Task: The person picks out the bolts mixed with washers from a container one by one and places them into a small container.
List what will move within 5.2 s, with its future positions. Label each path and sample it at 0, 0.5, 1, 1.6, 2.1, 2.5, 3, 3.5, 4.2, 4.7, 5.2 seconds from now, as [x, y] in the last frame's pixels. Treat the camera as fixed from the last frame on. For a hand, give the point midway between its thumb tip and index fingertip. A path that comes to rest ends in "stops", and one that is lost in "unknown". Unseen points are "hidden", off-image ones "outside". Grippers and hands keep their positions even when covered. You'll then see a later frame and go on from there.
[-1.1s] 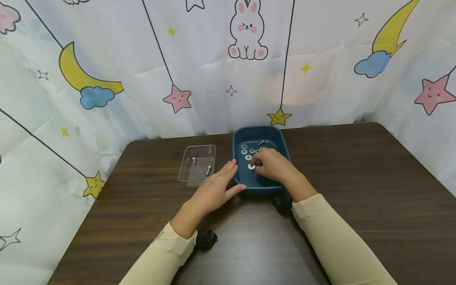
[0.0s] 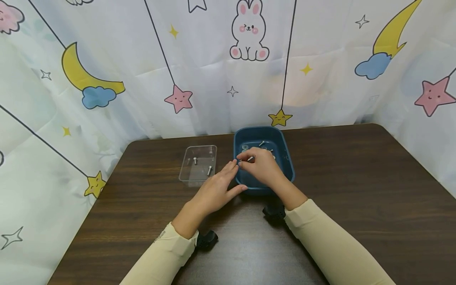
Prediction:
small silver bolt: [240, 163] [240, 162] [240, 161] [239, 161] [238, 160] [228, 158] [198, 164] [197, 174] hidden hidden hidden
left hand: [244, 177] [243, 175] [223, 168] [189, 168] stops
right hand: [239, 161] [240, 160] [240, 160] [240, 162] [239, 159] [228, 159] [199, 166] [197, 174] [199, 178] stops

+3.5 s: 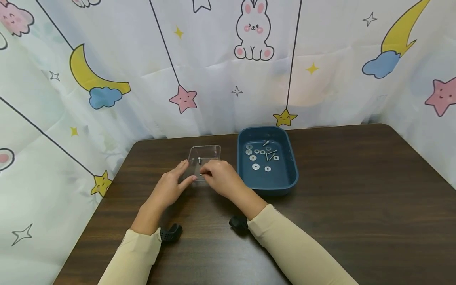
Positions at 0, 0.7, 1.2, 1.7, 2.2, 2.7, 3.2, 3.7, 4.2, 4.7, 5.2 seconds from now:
right hand: [201, 174] [203, 178] [203, 179] [204, 179] [203, 180] [203, 180] [203, 181] [204, 180] [220, 165] [271, 148] [270, 152]

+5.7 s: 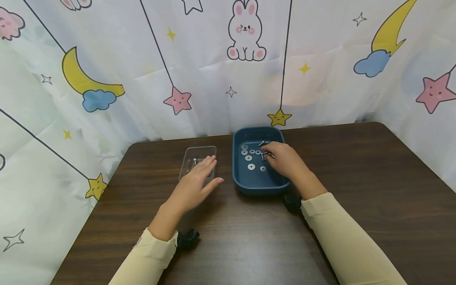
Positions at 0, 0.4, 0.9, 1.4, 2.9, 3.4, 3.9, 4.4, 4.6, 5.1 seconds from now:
left hand: [220, 170] [241, 174] stops
right hand: [264, 153] [263, 155] [262, 159] [261, 161] [266, 166] [265, 165] [264, 164] [265, 160] [263, 160] [256, 162]

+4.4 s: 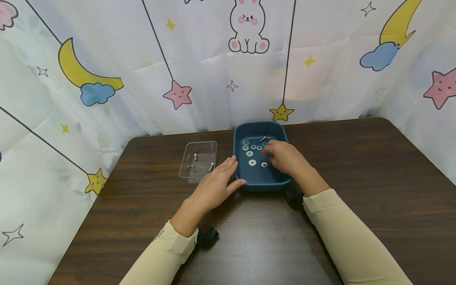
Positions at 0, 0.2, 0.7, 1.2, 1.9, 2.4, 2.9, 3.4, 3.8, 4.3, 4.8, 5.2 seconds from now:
small silver bolt: [270, 154] [269, 154] [260, 158] [245, 162] [243, 162] [242, 159] [226, 156] [196, 167] [195, 171] [196, 172] hidden hidden
right hand: [266, 156] [265, 156] [258, 158] [243, 162] [243, 164] [242, 161] [226, 156] [197, 168] [195, 171] [197, 173] stops

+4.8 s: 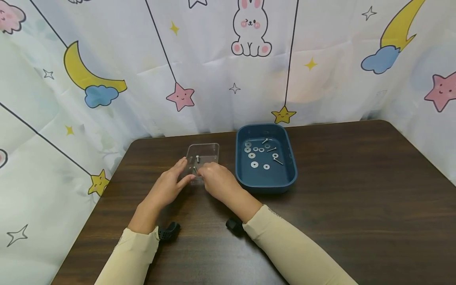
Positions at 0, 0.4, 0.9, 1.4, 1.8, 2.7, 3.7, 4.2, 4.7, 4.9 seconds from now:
right hand: [201, 176] [202, 178] [202, 180] [202, 181] [203, 179] [264, 151] [269, 160] [271, 162] stops

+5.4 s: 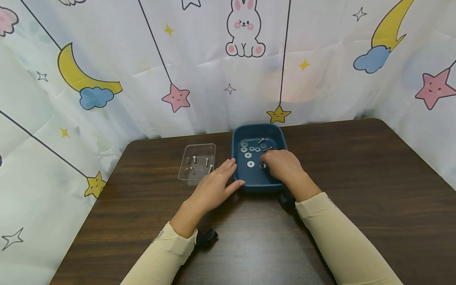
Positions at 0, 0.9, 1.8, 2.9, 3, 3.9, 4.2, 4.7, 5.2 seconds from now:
small silver bolt: hidden [260, 161] [249, 164] [240, 158] [239, 159] [234, 158] [232, 158] [209, 163] [195, 171]
right hand: [267, 165] [261, 163] [246, 164] [240, 158] [239, 158] [235, 160] [233, 160] [212, 165] [198, 173]

